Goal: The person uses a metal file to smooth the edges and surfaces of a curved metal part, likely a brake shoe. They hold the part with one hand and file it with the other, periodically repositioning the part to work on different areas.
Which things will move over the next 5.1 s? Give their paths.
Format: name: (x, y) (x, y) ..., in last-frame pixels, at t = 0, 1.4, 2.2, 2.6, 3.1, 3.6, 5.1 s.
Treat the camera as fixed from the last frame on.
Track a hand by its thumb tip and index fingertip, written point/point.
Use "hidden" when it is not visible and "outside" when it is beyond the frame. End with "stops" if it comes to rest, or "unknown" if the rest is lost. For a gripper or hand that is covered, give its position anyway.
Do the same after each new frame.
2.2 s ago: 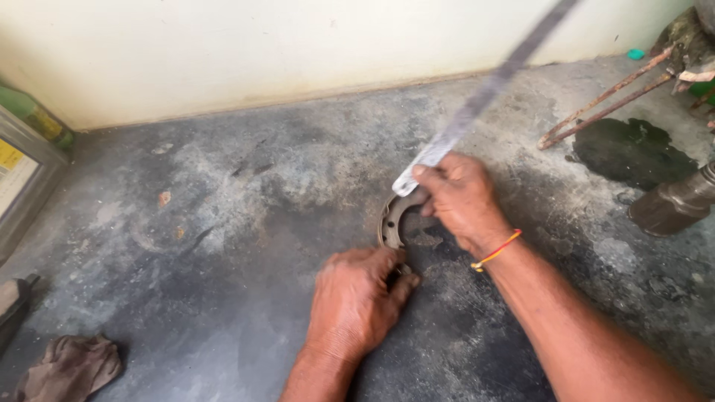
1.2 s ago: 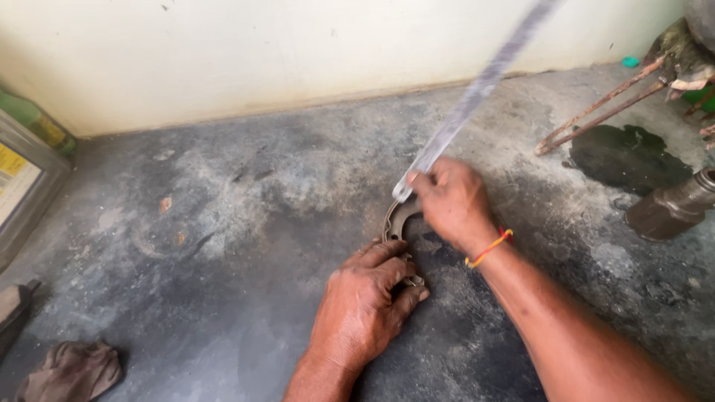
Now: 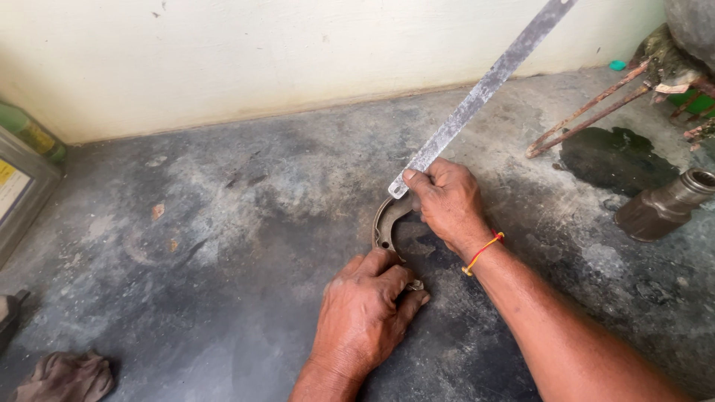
long flat metal hacksaw blade: (483, 93) (424, 119) (463, 103) (479, 97) (481, 103) (498, 118) (525, 140)
left hand: (424, 298)/(409, 283) (424, 299)/(407, 285) (443, 307)/(415, 273) (434, 306)/(407, 268) (434, 305)/(406, 269) (435, 306)/(407, 270) (436, 312)/(364, 232)
right hand: (408, 172)/(408, 187) (392, 189)/(393, 196) (401, 180)/(404, 174) (399, 183)/(405, 176) (399, 176)/(402, 173) (407, 177)/(410, 167) (400, 185)/(405, 171)

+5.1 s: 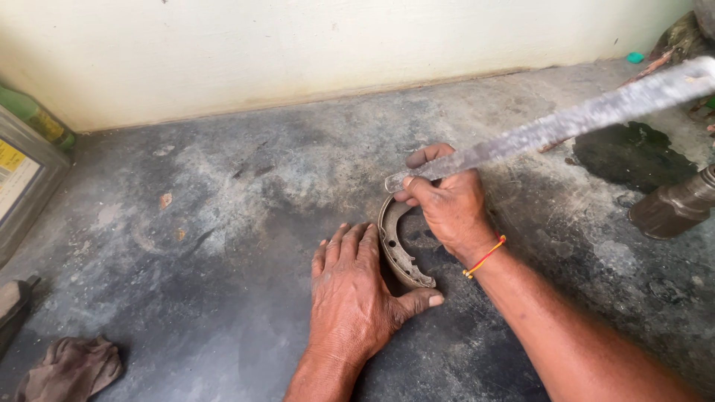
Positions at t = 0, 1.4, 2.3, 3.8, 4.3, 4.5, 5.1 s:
long flat metal hacksaw blade: (536, 134) (497, 174) (491, 181) (499, 186) (494, 189) (499, 195) (497, 198)
curved metal brake shoe: (390, 240) (336, 227) stops
left hand: (441, 307)/(370, 226) (308, 224)/(272, 184) (360, 260)/(317, 194) (360, 255)/(316, 191) stops
right hand: (407, 179)/(412, 165) (384, 231)/(377, 219) (376, 222)/(369, 216) (381, 224)/(375, 221) (376, 225)/(368, 221) (376, 232)/(369, 228) (379, 238)/(373, 234)

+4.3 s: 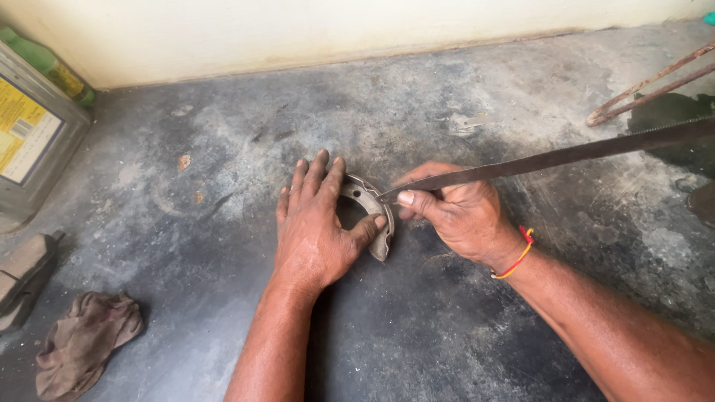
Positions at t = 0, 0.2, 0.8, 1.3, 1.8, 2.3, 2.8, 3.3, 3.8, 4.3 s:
long flat metal hacksaw blade: (542, 162) (547, 168) (545, 172) (546, 172) (542, 176) (544, 174) (547, 174) (548, 163) (542, 159) (551, 151)
right hand: (404, 196)/(395, 191) (403, 203)/(396, 199) (406, 210)/(400, 205) (411, 207)/(405, 206) (412, 211)/(403, 210) (411, 218)/(406, 218) (410, 213)/(405, 216) (412, 209)/(406, 208) (403, 209)/(398, 206) (430, 186)/(426, 183)

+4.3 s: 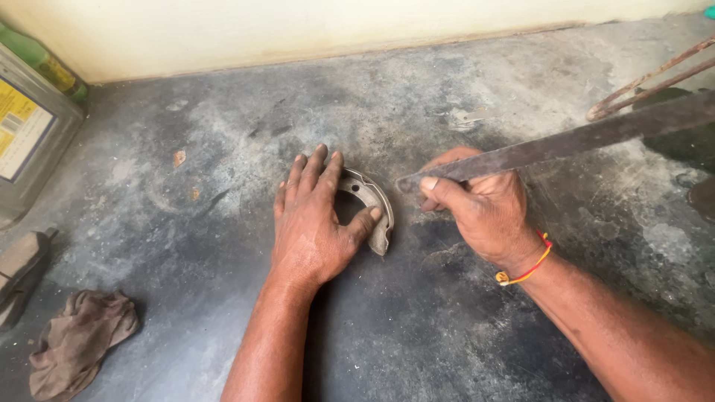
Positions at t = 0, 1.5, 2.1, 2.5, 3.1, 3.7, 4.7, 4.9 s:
long flat metal hacksaw blade: (553, 146) (492, 252) (460, 295) (466, 299) (464, 307) (474, 321) (482, 312) (478, 297)
curved metal brake shoe: (362, 191) (362, 189) (368, 205) (375, 202) (375, 201) stops
left hand: (379, 217)/(337, 152) (370, 211)/(352, 181) (395, 250)/(374, 200) (400, 240)/(379, 209) (401, 239)/(386, 206) stops
right hand: (430, 182)/(426, 179) (465, 235)/(460, 187) (430, 251)/(422, 197) (433, 258)/(419, 202) (435, 265)/(427, 205) (447, 279)/(429, 213) (450, 278)/(430, 227) (460, 252)/(454, 208)

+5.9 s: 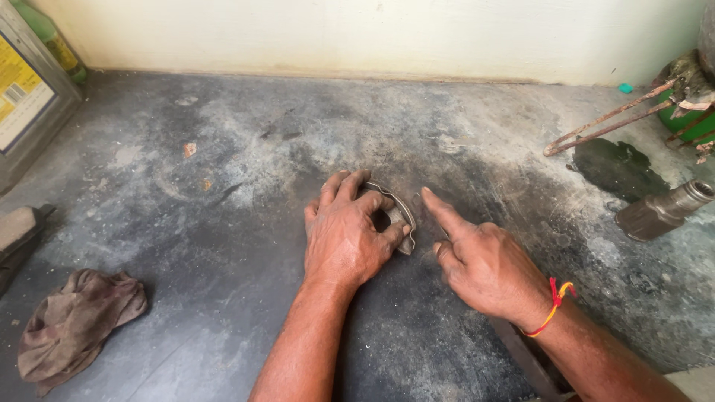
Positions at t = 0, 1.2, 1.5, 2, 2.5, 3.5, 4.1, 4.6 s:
long flat metal hacksaw blade: (486, 299) (476, 299) (474, 294) (478, 295) (471, 289) (510, 222) (505, 182) (499, 187)
left hand: (406, 233)/(392, 205) (406, 233)/(392, 203) (405, 233)/(393, 201) (406, 234)/(393, 205) (404, 230)/(390, 198) (401, 232)/(381, 176) stops
right hand: (438, 248)/(427, 181) (435, 243)/(421, 193) (432, 238)/(416, 181) (431, 237)/(410, 183) (427, 229)/(412, 176) (416, 191)/(416, 184) (405, 189)/(415, 190) (417, 201)/(423, 196)

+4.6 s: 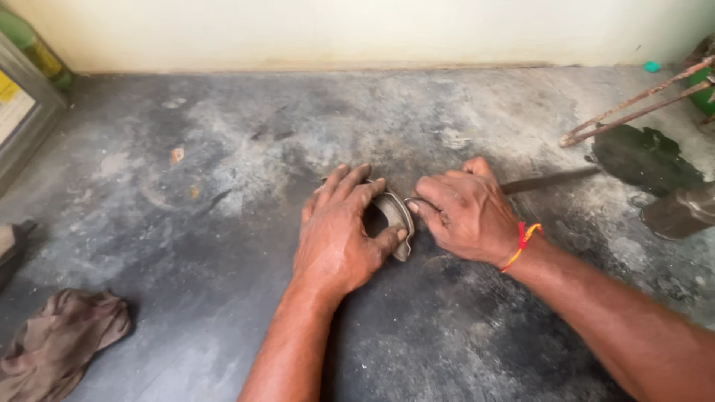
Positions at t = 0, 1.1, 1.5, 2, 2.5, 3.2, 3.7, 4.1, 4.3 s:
long flat metal hacksaw blade: (508, 189) (505, 162) (499, 149) (503, 146) (505, 148) (509, 148) (507, 161) (507, 191) (515, 184)
right hand: (419, 205)/(425, 200) (408, 196)/(407, 186) (402, 197)/(402, 191) (404, 197)/(405, 191) (405, 197)/(406, 191) (408, 200)/(408, 196) (416, 203)/(411, 205) (418, 223)/(418, 223) (421, 212)/(421, 207)

